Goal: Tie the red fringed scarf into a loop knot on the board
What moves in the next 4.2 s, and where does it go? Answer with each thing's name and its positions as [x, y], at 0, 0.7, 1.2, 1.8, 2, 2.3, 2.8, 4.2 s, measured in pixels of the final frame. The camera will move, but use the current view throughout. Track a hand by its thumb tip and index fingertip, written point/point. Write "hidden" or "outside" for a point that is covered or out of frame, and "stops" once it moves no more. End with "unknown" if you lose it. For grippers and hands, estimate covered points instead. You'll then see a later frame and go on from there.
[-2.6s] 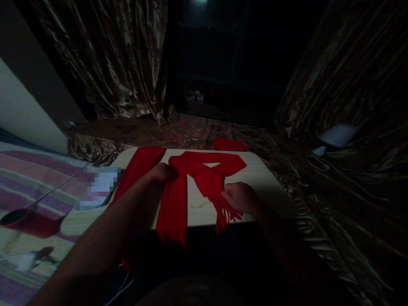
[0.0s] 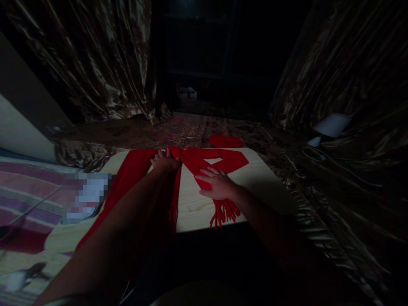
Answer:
left hand: [180, 158]/[168, 149] [180, 174]/[181, 164] [179, 172]/[178, 164] [178, 178]/[176, 171] [178, 178]/[176, 170] [178, 179]/[177, 171] [178, 178]/[177, 171] [153, 173]/[153, 174]
right hand: [200, 194]/[196, 177] [199, 193]/[195, 175] [211, 177]/[208, 168] [225, 176]/[224, 178] stops

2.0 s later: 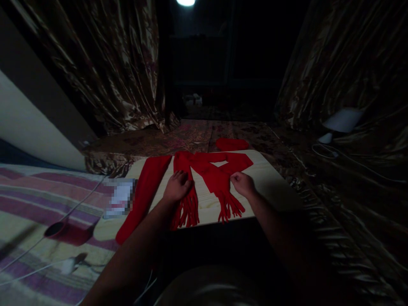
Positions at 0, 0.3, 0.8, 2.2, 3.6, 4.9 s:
left hand: [190, 180]/[187, 173] [189, 181]/[188, 174] [189, 180]/[188, 174] [168, 176]/[168, 178] [186, 189]/[181, 192] [184, 182]/[182, 176]

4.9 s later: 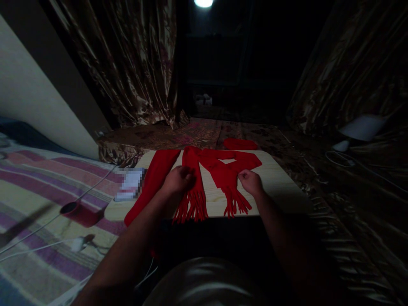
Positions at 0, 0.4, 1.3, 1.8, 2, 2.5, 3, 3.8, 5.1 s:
left hand: [191, 176]/[189, 169] [205, 186]/[206, 173] [200, 173]/[198, 166] [186, 169]/[186, 163] [186, 169]/[187, 165] [187, 168]/[188, 165] [187, 169]/[188, 166] [189, 170]/[187, 166] [230, 176]/[227, 176]
right hand: [240, 175]/[239, 177] [240, 175]/[238, 177] [240, 175]/[239, 177] [240, 175]/[239, 177] [240, 175]/[239, 177] [240, 175]/[239, 177] [240, 175]/[239, 177] [240, 175]/[239, 176] [233, 173]/[232, 171]

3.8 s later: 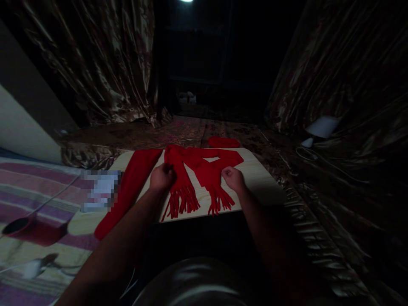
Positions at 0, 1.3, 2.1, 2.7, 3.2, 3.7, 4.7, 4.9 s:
left hand: [171, 170]/[170, 166] [214, 174]/[211, 173] [214, 175]/[211, 174] [214, 174]/[211, 173] [215, 179]/[214, 178] [222, 181]/[215, 174] [206, 173]/[201, 165] [202, 168]/[200, 164]
right hand: [223, 172]/[222, 173] [217, 170]/[216, 169] [215, 169]/[214, 171] [214, 170]/[215, 167] [213, 167]/[214, 166] [213, 170]/[214, 169] [211, 176]/[208, 169] [212, 177]/[209, 171]

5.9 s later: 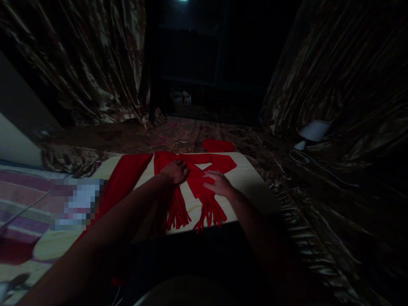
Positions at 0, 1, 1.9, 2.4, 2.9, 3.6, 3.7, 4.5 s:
left hand: [189, 170]/[188, 166] [165, 176]/[167, 172] [164, 176]/[167, 172] [164, 177]/[166, 175] [165, 175]/[166, 174] [166, 182]/[164, 174] [166, 183]/[164, 177] [167, 185]/[165, 181]
right hand: [204, 185]/[202, 178] [227, 169]/[227, 169] [220, 174]/[221, 175] [220, 174]/[219, 174] [219, 176]/[217, 176] [220, 180]/[219, 178] [220, 183]/[219, 181] [220, 183]/[218, 185]

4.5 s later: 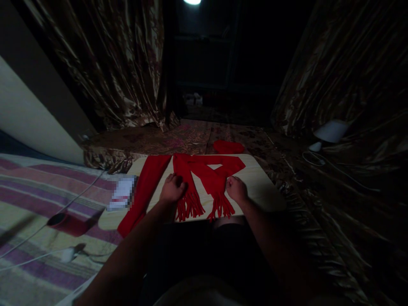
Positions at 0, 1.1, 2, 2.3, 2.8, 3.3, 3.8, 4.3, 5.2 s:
right hand: [230, 183]/[229, 184] [230, 182]/[228, 183] [229, 182]/[229, 184] [229, 182]/[229, 183] [230, 182]/[229, 184] [229, 182]/[229, 184] [229, 182]/[229, 183] [229, 182]/[228, 183] [218, 186]/[218, 182]

